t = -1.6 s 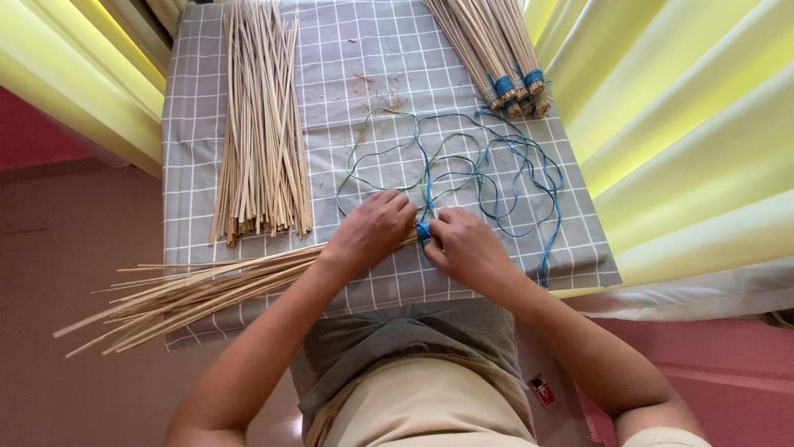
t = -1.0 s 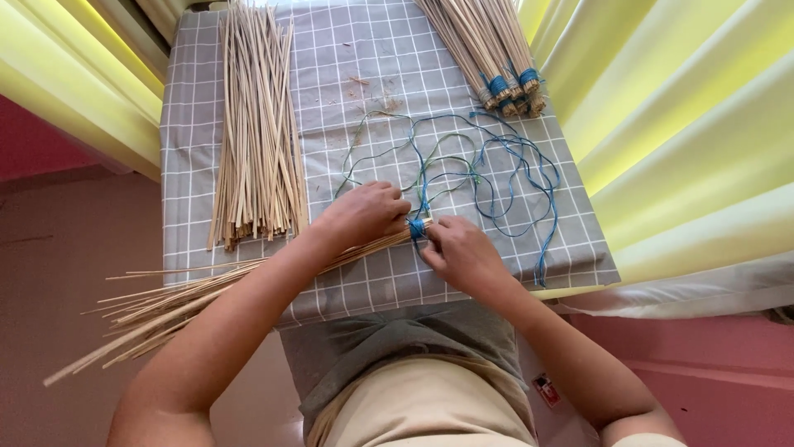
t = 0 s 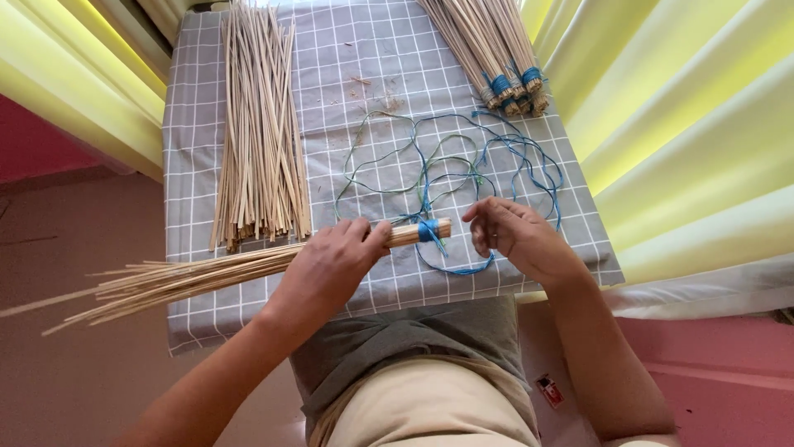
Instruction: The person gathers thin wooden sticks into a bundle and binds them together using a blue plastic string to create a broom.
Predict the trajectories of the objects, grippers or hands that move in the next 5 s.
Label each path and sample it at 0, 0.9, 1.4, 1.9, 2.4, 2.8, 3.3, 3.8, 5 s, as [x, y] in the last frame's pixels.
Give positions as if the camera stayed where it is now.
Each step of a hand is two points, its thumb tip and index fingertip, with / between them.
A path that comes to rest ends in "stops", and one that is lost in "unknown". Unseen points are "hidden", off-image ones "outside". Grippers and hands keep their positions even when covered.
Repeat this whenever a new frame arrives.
stick bundle tied with blue string: [252, 266] [499, 23] [526, 4] [513, 5] [487, 53] stops
untied bunch of thin wooden sticks: hidden hidden hidden hidden hidden hidden [334, 190] [332, 160] [355, 158]
left hand: [383, 250]/[385, 232] [377, 203]/[375, 169] [307, 187]/[294, 185] [295, 188]/[276, 195] [285, 181]/[260, 177] [270, 181]/[262, 191] [329, 215]/[334, 219] [260, 192]/[252, 197] [275, 203]/[257, 208]
right hand: [493, 201]/[467, 213] [505, 91]/[502, 89] [524, 28]/[536, 29] [505, 30]/[528, 19] [421, 212]/[417, 203] [380, 273]/[373, 267] [335, 237]/[330, 241] [362, 243]/[350, 242] [360, 238]/[349, 248]

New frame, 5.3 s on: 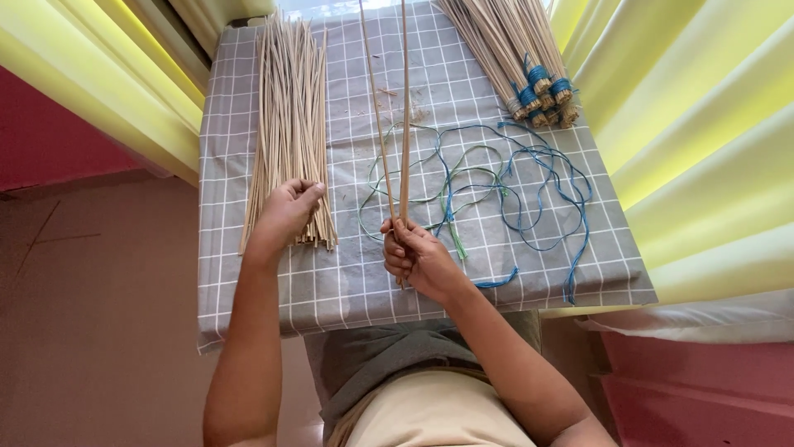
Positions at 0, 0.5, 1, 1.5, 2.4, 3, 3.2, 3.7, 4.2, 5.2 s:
untied bunch of thin wooden sticks: [396, 142] [379, 145] [391, 141] [393, 141] stops
left hand: [321, 190]/[320, 195] [379, 213]/[381, 218] [330, 199]/[316, 203] [372, 209]/[377, 213] [311, 194]/[300, 211] [304, 188]/[302, 192] [291, 185]/[290, 191] [298, 187]/[295, 191] [383, 221]/[386, 222] [355, 202]/[360, 202]
right hand: [400, 219]/[385, 226] [378, 229]/[376, 233] [398, 222]/[390, 229] [402, 220]/[383, 224] [395, 231]/[388, 238] [395, 231]/[386, 237] [395, 233]/[386, 237] [397, 229]/[387, 234] [391, 227]/[387, 234] [402, 223]/[381, 227]

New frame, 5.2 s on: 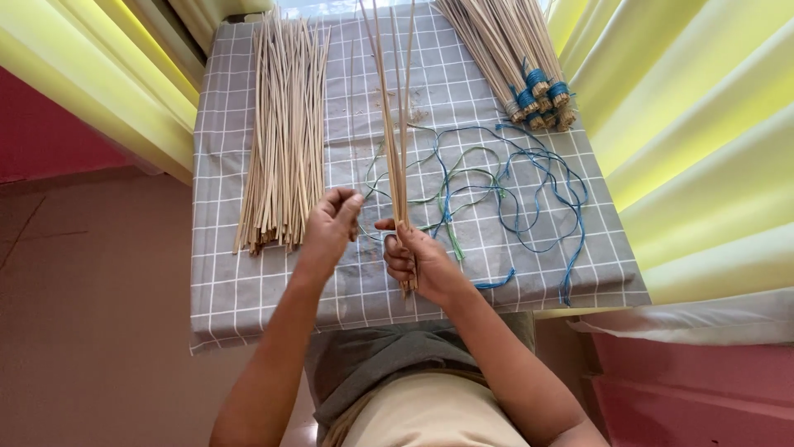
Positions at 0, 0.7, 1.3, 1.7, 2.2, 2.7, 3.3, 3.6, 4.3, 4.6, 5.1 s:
untied bunch of thin wooden sticks: [396, 145] [406, 146] [384, 152] [391, 151] [401, 151] [415, 148] [404, 152] stops
left hand: [356, 201]/[360, 201] [306, 168]/[287, 168] [376, 195]/[374, 196] [326, 193]/[308, 186] [316, 183]/[312, 191] [360, 201]/[365, 194] [394, 220]/[386, 212] [369, 209]/[370, 210] [311, 183]/[301, 189] [318, 187]/[316, 193] [376, 208]/[376, 207]
right hand: [403, 222]/[382, 226] [396, 232]/[393, 245] [396, 230]/[377, 240] [395, 230]/[391, 246] [398, 230]/[391, 242] [408, 223]/[397, 230] [391, 235]/[387, 236] [395, 230]/[391, 242] [401, 229]/[395, 244] [403, 226]/[391, 235] [406, 226]/[384, 233]

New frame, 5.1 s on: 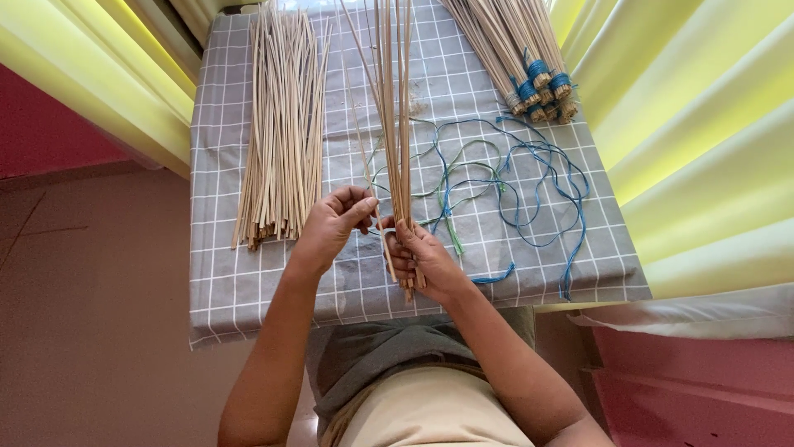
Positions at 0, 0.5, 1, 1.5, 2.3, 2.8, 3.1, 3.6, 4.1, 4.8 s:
untied bunch of thin wooden sticks: [398, 147] [398, 146] [402, 144] [409, 147] [407, 146] [402, 147] [413, 146] [415, 144] [415, 145] [399, 147]
left hand: [374, 202]/[374, 201] [327, 186]/[310, 184] [318, 187]/[304, 194] [317, 180]/[316, 176] [398, 218]/[395, 208] [316, 179]/[305, 183] [313, 182]/[290, 177] [310, 181]/[284, 176] [289, 175]/[284, 182] [352, 190]/[352, 196]
right hand: [404, 220]/[382, 227] [394, 225]/[388, 242] [397, 226]/[389, 236] [401, 222]/[391, 232] [400, 224]/[395, 233] [397, 222]/[393, 238] [399, 227]/[393, 238] [399, 225]/[393, 236] [399, 224]/[389, 229] [394, 228]/[386, 241]

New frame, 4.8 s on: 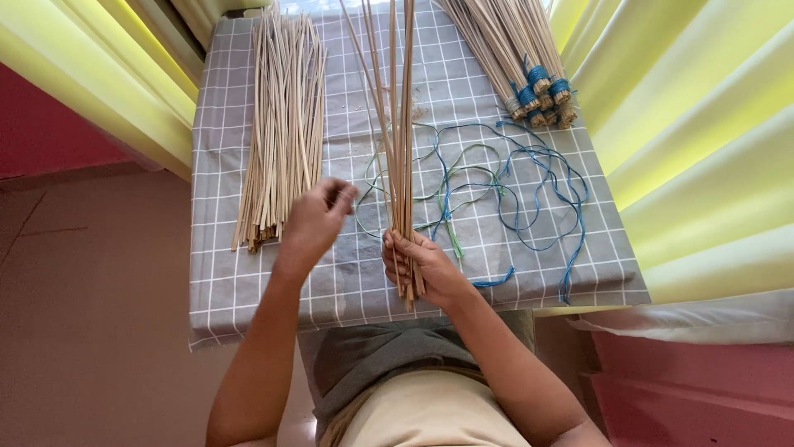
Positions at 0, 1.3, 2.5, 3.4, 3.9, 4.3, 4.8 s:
untied bunch of thin wooden sticks: [399, 151] [407, 152] [417, 150] [407, 154] [410, 152] [399, 152] [405, 155]
left hand: [353, 194]/[352, 199] [278, 176]/[273, 184] [377, 221]/[371, 207] [289, 177]/[276, 182] [320, 180]/[325, 183] [363, 193]/[361, 202] [313, 184]/[297, 183]

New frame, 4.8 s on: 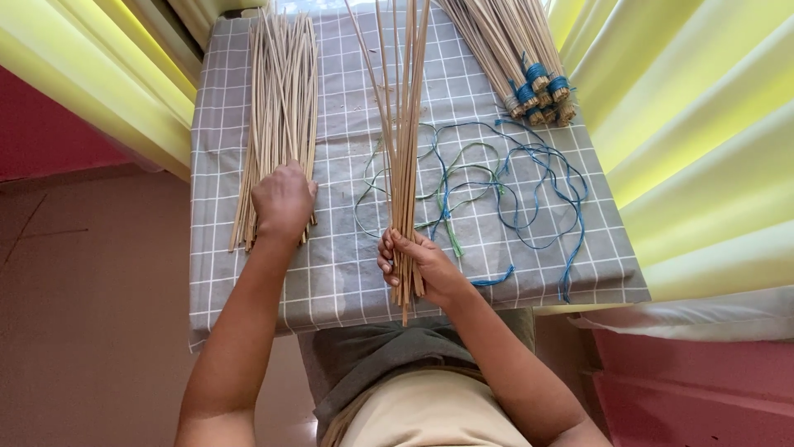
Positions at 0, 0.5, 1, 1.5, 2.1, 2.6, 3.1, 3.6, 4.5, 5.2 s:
untied bunch of thin wooden sticks: [404, 154] [410, 153] [403, 155] [383, 154] [305, 145] [254, 140] [291, 140] [311, 126] [391, 134] [402, 134]
left hand: [313, 184]/[296, 183] [313, 181]/[311, 187] [384, 209]/[383, 206] [377, 183]/[377, 172] [322, 120]/[316, 164] [284, 124]/[288, 173] [328, 139]/[329, 191] [362, 145]/[356, 189] [318, 178]/[299, 175] [314, 171]/[294, 179]
right hand: [393, 229]/[389, 246] [396, 230]/[388, 235] [394, 227]/[382, 233] [386, 243]/[382, 259] [377, 260]/[361, 271] [441, 224]/[411, 224] [416, 226]/[387, 239] [368, 255]/[381, 274] [387, 227]/[408, 245] [396, 223]/[409, 245]

